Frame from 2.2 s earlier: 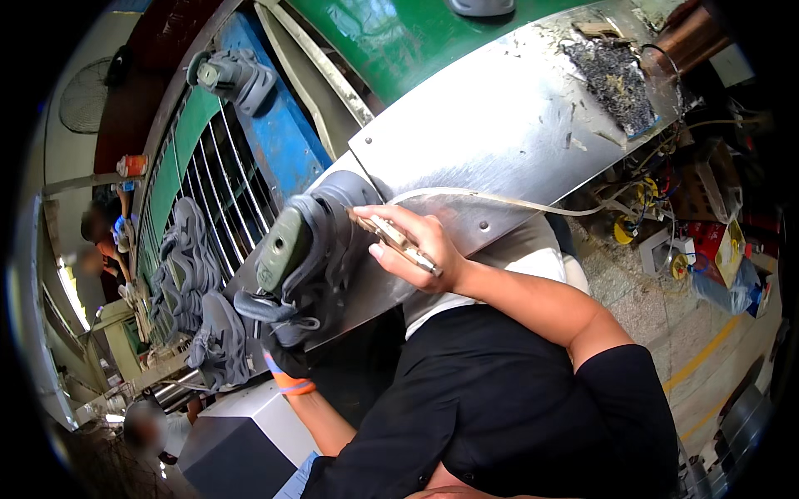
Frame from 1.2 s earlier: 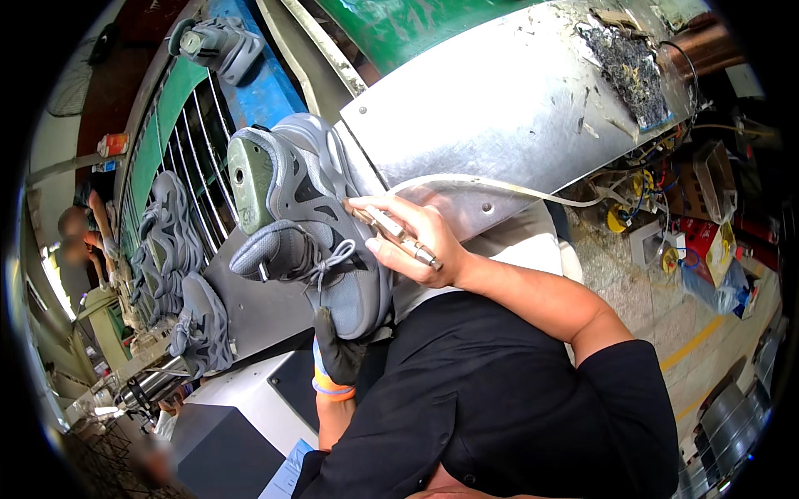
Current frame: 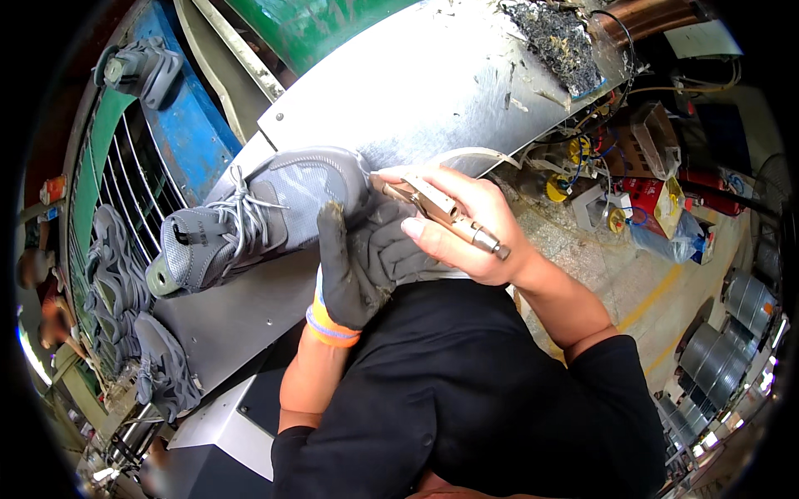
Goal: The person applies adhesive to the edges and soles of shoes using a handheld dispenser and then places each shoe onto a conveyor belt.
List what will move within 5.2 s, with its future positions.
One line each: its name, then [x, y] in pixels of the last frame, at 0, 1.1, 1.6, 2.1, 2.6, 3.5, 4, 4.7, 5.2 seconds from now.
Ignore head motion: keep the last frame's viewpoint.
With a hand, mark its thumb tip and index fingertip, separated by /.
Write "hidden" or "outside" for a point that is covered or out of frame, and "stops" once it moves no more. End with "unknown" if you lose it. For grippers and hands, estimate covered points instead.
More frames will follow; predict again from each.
metal adhesive dispenser with hose: [442, 212] [428, 98] [380, 143] [405, 191] [521, 85] [550, 85] [541, 83] [525, 67] [533, 90]
gray sneaker on a last: [260, 218] [249, 218] [252, 220] [247, 226] [207, 64] outside stops
gray sneaker on a last: [117, 249] [117, 249] [117, 249] [117, 249] [116, 252] [116, 253] [113, 242] [296, 213] [138, 390]
left hand: [310, 203]/[400, 187] [217, 313]/[178, 286] [222, 321]/[185, 300] [238, 330]/[186, 301] [116, 121]/[133, 92] [107, 243]/[83, 254] [131, 245]/[120, 250] [417, 238]/[445, 192] [139, 305]/[53, 232]
right hand: [414, 224]/[391, 174] [402, 110]/[394, 83] [357, 153]/[334, 119] [390, 206]/[363, 171] [508, 83]/[498, 50] [537, 73]/[534, 43] [523, 66]/[520, 31] [514, 67]/[510, 35] [519, 80]/[509, 53]

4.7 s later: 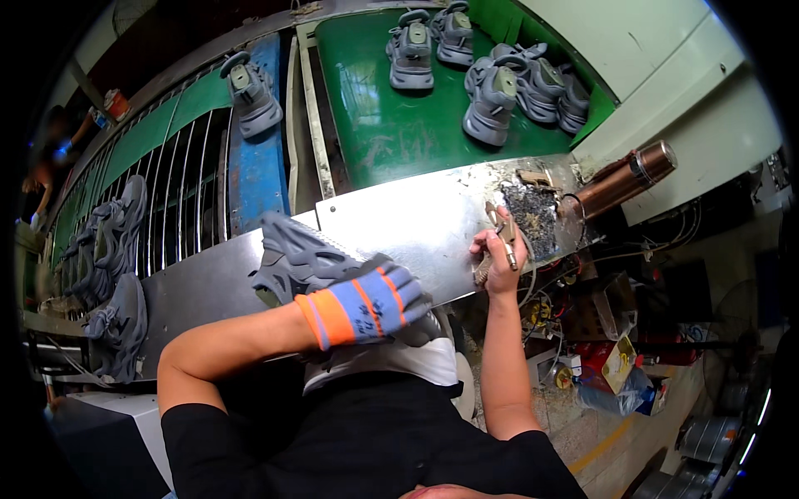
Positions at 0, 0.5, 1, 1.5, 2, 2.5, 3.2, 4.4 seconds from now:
metal adhesive dispenser with hose: [501, 235] [501, 251] [340, 232] [358, 213] [379, 279] [391, 318] [342, 309] [373, 327]
gray sneaker on a last: [331, 272] [287, 261] [276, 250] [283, 240] [274, 250] [255, 269] [244, 291] [279, 275]
left hand: [393, 326]/[422, 302] [233, 247]/[194, 152] [252, 222]/[232, 121] [244, 194]/[234, 115] [218, 173]/[220, 119] [197, 192]/[203, 159] [197, 349]/[216, 337] [284, 330]/[316, 334]
right hand: [492, 233]/[498, 209] [492, 242]/[493, 223] [315, 260]/[282, 182] [342, 235]/[320, 182] [369, 288]/[353, 247] [381, 331]/[368, 296] [329, 309]/[324, 278] [359, 329]/[350, 301]

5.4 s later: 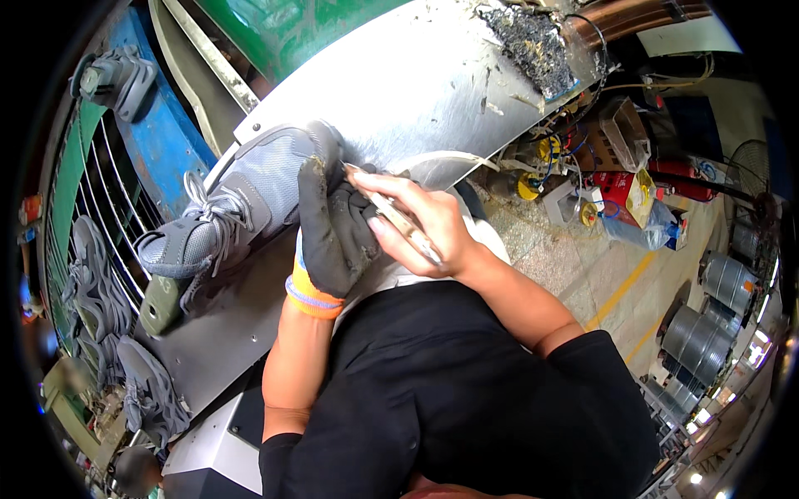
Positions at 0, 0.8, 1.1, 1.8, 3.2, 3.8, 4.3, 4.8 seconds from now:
metal adhesive dispenser with hose: [397, 217] [513, 82] [502, 77] [532, 82] [508, 76] [515, 79] [505, 72] [502, 72]
gray sneaker on a last: [237, 212] [199, 172] outside outside stops
gray sneaker on a last: [95, 268] [95, 268] [95, 268] [95, 268] [95, 268] [95, 268] [95, 268] [255, 214]
left hand: [297, 173]/[371, 159] [130, 281]/[127, 240] outside [72, 250]/[50, 271] [250, 387]/[153, 329] [253, 269]/[216, 165] [244, 304]/[178, 176] [333, 225]/[342, 159]
right hand: [378, 219]/[366, 172] [504, 77]/[493, 49] [491, 76]/[485, 46] [524, 71]/[522, 45] [495, 68]/[493, 39] [507, 79]/[507, 45] [493, 73]/[489, 45] [490, 68]/[487, 38]

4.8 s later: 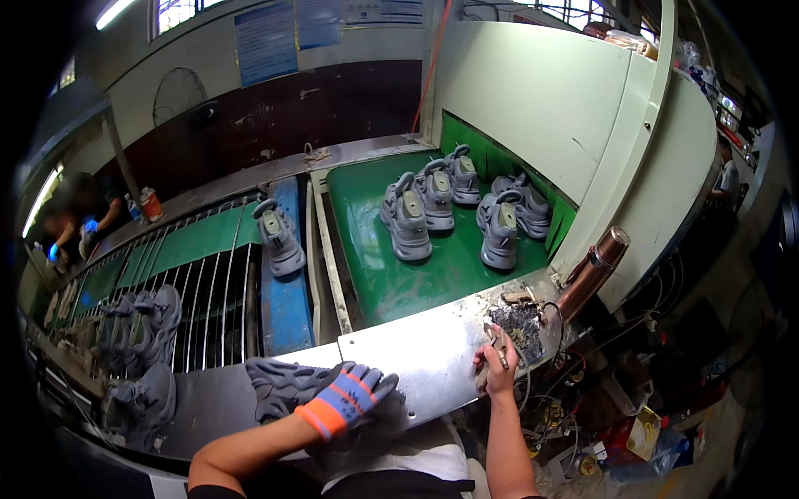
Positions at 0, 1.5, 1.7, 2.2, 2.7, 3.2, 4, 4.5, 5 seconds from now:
metal adhesive dispenser with hose: [497, 349] [384, 345] [377, 328] [402, 365] [402, 416] [400, 432] [361, 411] [363, 418] [401, 435]
gray sneaker on a last: [312, 393] [330, 367] [331, 360] [334, 358] [321, 365] [292, 391] [291, 411] [296, 396] [307, 393]
left hand: [370, 413]/[392, 377] [322, 336]/[308, 272] [325, 329]/[312, 268] [319, 319]/[310, 264] [288, 305]/[287, 274] [254, 359]/[254, 342] [270, 457]/[296, 467] [289, 444]/[319, 456] [323, 437]/[360, 454]
right hand: [488, 347]/[492, 328] [374, 357]/[358, 314] [364, 342]/[352, 299] [392, 376]/[386, 341] [391, 426]/[383, 396] [390, 440]/[384, 412] [351, 414]/[348, 389] [352, 420]/[349, 394] [390, 440]/[383, 415]

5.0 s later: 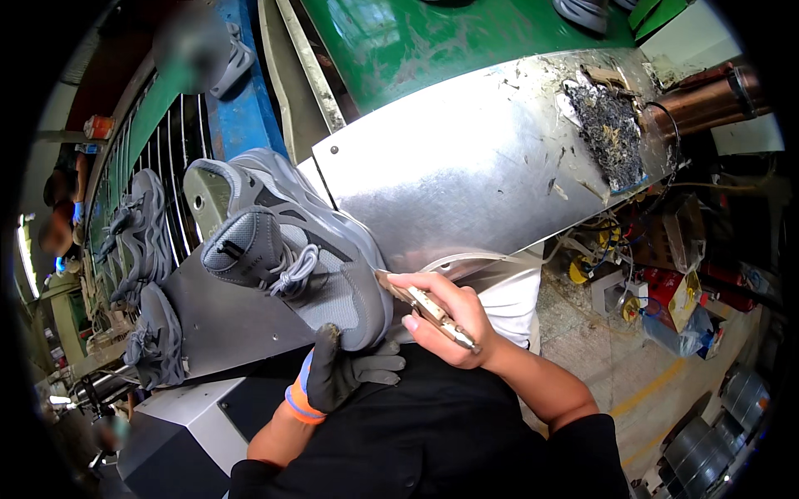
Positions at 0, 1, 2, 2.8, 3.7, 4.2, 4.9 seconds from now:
metal adhesive dispenser with hose: [428, 309] [444, 269] [580, 174] [600, 176] [582, 169] [608, 171] [419, 409]
gray sneaker on a last: [290, 249] [284, 237] outside outside stops
gray sneaker on a last: [145, 225] [145, 225] [145, 225] [171, 207] [274, 277] [246, 354] [248, 381]
left hand: [319, 322]/[378, 318] [402, 251]/[438, 234] outside [152, 211]/[137, 206] [388, 265]/[405, 213] [197, 371]/[101, 283] [240, 320]/[126, 123]
right hand: [411, 320]/[397, 276] [429, 285]/[428, 234] [571, 168]/[573, 138] [592, 163]/[602, 133] [573, 165]/[578, 130] [605, 161]/[618, 139] [398, 423]/[268, 323]

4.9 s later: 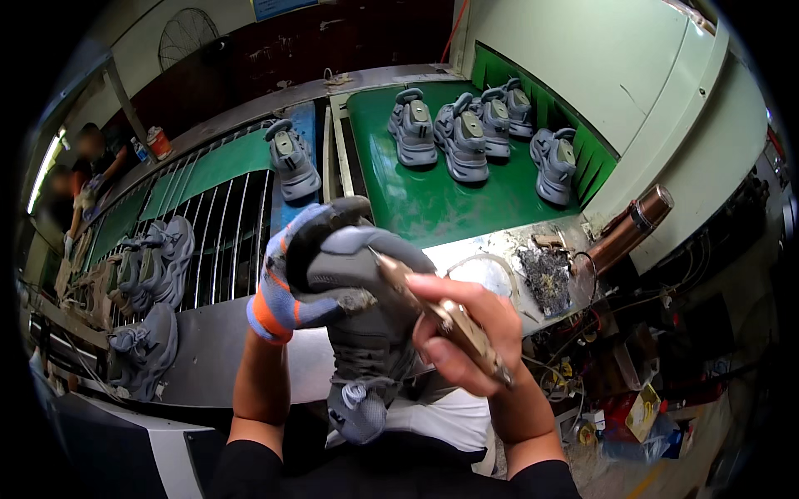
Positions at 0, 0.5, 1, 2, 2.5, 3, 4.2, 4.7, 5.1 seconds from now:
metal adhesive dispenser with hose: [443, 317] [442, 337] [423, 360] [396, 359] [384, 359] [378, 362] [446, 395] [477, 389] [447, 403]
gray sneaker on a last: [368, 318] [360, 301] [338, 298] [302, 314] [290, 338] [298, 355] [335, 336] [348, 339] [349, 335]
left hand: [360, 304]/[347, 204] [320, 261]/[313, 182] [275, 239]/[267, 214] [231, 293]/[235, 279] [203, 355]/[225, 345] [262, 414]/[291, 423] [357, 390]/[396, 411] [413, 364]/[450, 380] [424, 357]/[447, 376]
right hand: [429, 342]/[415, 277] [423, 349]/[423, 310] [407, 368]/[407, 334] unknown

